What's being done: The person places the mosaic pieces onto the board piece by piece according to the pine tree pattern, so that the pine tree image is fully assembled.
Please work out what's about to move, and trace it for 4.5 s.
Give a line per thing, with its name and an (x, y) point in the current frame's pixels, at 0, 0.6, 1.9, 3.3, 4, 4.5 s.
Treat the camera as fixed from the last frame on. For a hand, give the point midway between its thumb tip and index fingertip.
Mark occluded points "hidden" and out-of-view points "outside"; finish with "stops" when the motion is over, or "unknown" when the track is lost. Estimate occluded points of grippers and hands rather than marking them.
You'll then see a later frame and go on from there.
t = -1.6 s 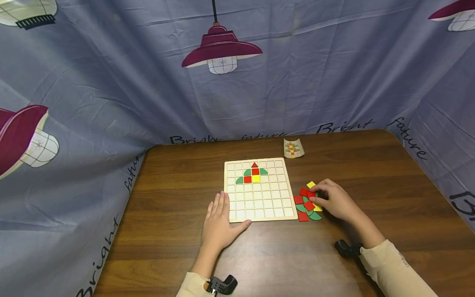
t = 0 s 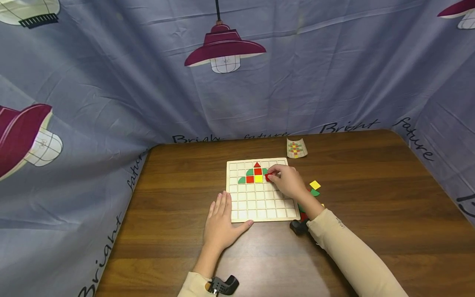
right hand: (272, 176) (270, 178) (276, 177) (319, 194) (321, 195) (325, 193)

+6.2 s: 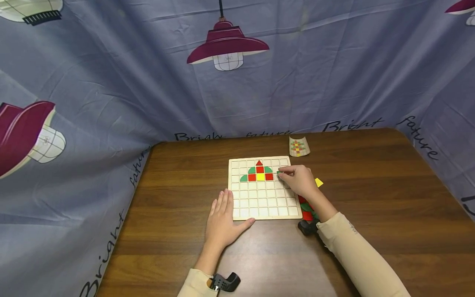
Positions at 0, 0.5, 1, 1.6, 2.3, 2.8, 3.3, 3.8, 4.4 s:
red square tile: (314, 206) (314, 206) (314, 206) (314, 206) (314, 206) (313, 205) (318, 200) (324, 195) (324, 197)
right hand: (284, 173) (280, 176) (278, 177) (281, 177) (322, 187) (321, 202) (322, 197) (327, 197) (320, 201)

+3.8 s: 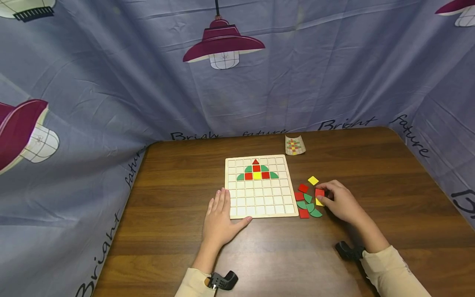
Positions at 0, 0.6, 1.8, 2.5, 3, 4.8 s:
green quarter-circle tile: (308, 198) (308, 197) (311, 193) (279, 185) (251, 182) (249, 184)
right hand: (322, 194) (316, 199) (315, 196) (282, 186) (254, 185) (267, 185)

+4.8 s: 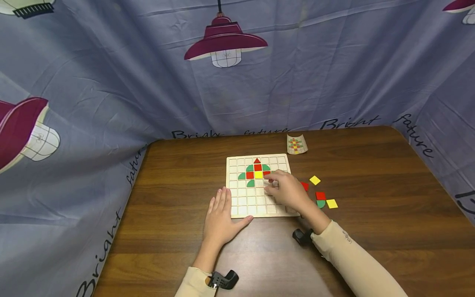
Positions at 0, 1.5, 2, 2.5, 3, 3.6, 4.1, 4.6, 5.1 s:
red square tile: (321, 196) (319, 193) (312, 187) (283, 181) (260, 183) stops
right hand: (269, 184) (325, 196) (316, 186) (286, 182) (263, 183) (262, 185) (261, 184) (263, 183) (286, 185)

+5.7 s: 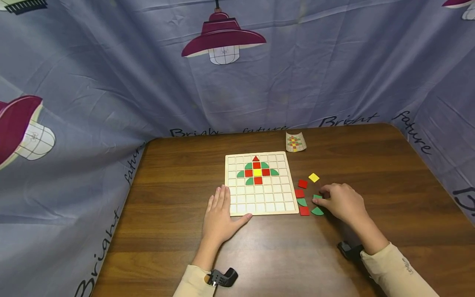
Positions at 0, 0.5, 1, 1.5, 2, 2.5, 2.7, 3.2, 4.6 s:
green quarter-circle tile: (317, 197) (317, 194) (315, 193) (284, 180) (266, 178) stops
right hand: (321, 198) (322, 194) (320, 196) (289, 181) (269, 180) (269, 182) (270, 183) (270, 184) (320, 213)

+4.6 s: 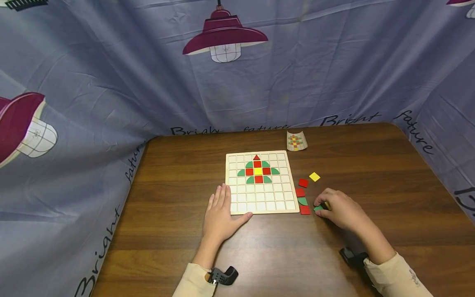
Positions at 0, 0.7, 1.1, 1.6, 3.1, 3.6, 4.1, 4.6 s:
green quarter-circle tile: (318, 209) (307, 194) (276, 187) (246, 188) (241, 189) stops
right hand: (320, 212) (304, 198) (277, 189) (248, 189) (247, 191) (276, 182) (310, 180) (309, 183)

